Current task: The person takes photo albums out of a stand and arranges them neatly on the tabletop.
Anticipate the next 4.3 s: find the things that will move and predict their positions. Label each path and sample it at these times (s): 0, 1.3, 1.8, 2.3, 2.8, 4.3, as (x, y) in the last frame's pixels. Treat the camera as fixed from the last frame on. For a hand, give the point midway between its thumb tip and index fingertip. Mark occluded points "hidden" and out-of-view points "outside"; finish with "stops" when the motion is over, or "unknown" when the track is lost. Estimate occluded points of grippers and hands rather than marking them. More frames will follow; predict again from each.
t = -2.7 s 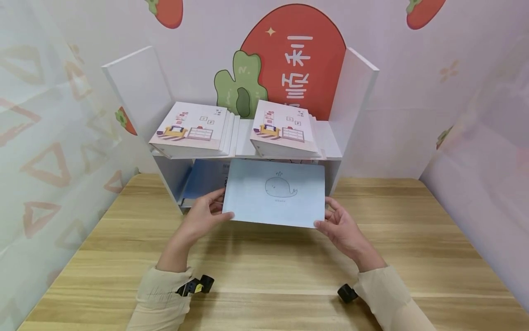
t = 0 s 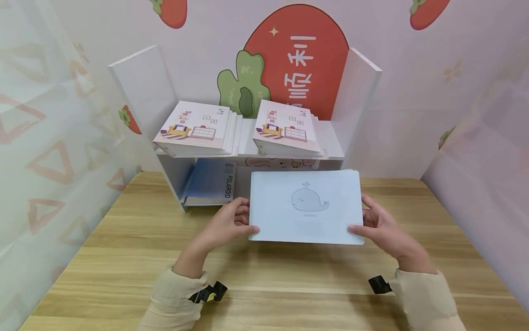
light blue whale photo album: (306, 207) (339, 213) (355, 215) (373, 215) (394, 219) (414, 227)
left hand: (254, 217) (286, 226) (302, 226) (317, 227) (334, 229) (361, 241)
right hand: (348, 211) (387, 218) (405, 220) (425, 220) (449, 222) (471, 232)

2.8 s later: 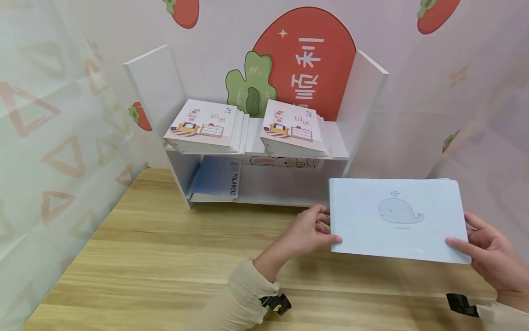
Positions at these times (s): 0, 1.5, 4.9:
light blue whale photo album: (398, 220) (417, 228) (392, 250)
left hand: (338, 228) (364, 241) (351, 264)
right hand: (452, 223) (473, 235) (438, 258)

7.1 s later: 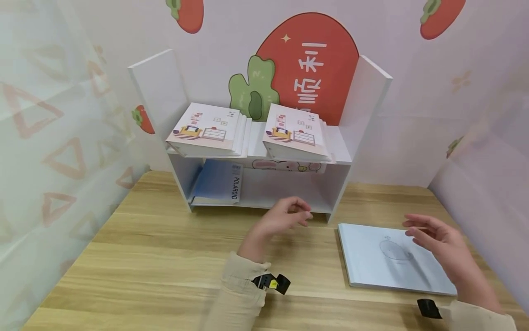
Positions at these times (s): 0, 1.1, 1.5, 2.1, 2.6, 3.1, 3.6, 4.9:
left hand: (313, 214) (249, 189) (232, 188) (210, 182) (204, 179) (200, 180) (199, 183) (198, 190)
right hand: (410, 226) (344, 214) (320, 213) (290, 207) (273, 203) (259, 198) (244, 196) (241, 189)

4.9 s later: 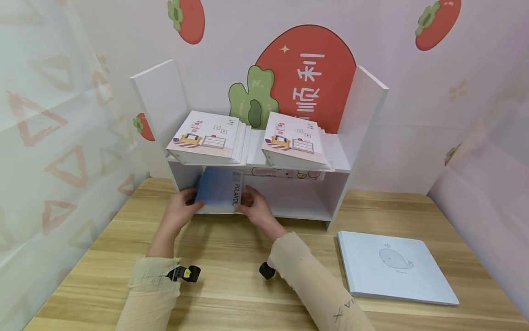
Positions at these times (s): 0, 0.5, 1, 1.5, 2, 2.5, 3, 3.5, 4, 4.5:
blue Polaroid photo album: (219, 191) (219, 199) (218, 199) (218, 200) (218, 203) (219, 204) (219, 204) (222, 205) (226, 206) (233, 208)
left hand: (197, 196) (198, 205) (194, 207) (189, 207) (189, 209) (192, 211) (191, 212) (193, 214) (196, 216) (203, 219)
right hand: (241, 196) (236, 205) (239, 204) (239, 205) (240, 206) (242, 207) (243, 206) (246, 207) (252, 208) (258, 210)

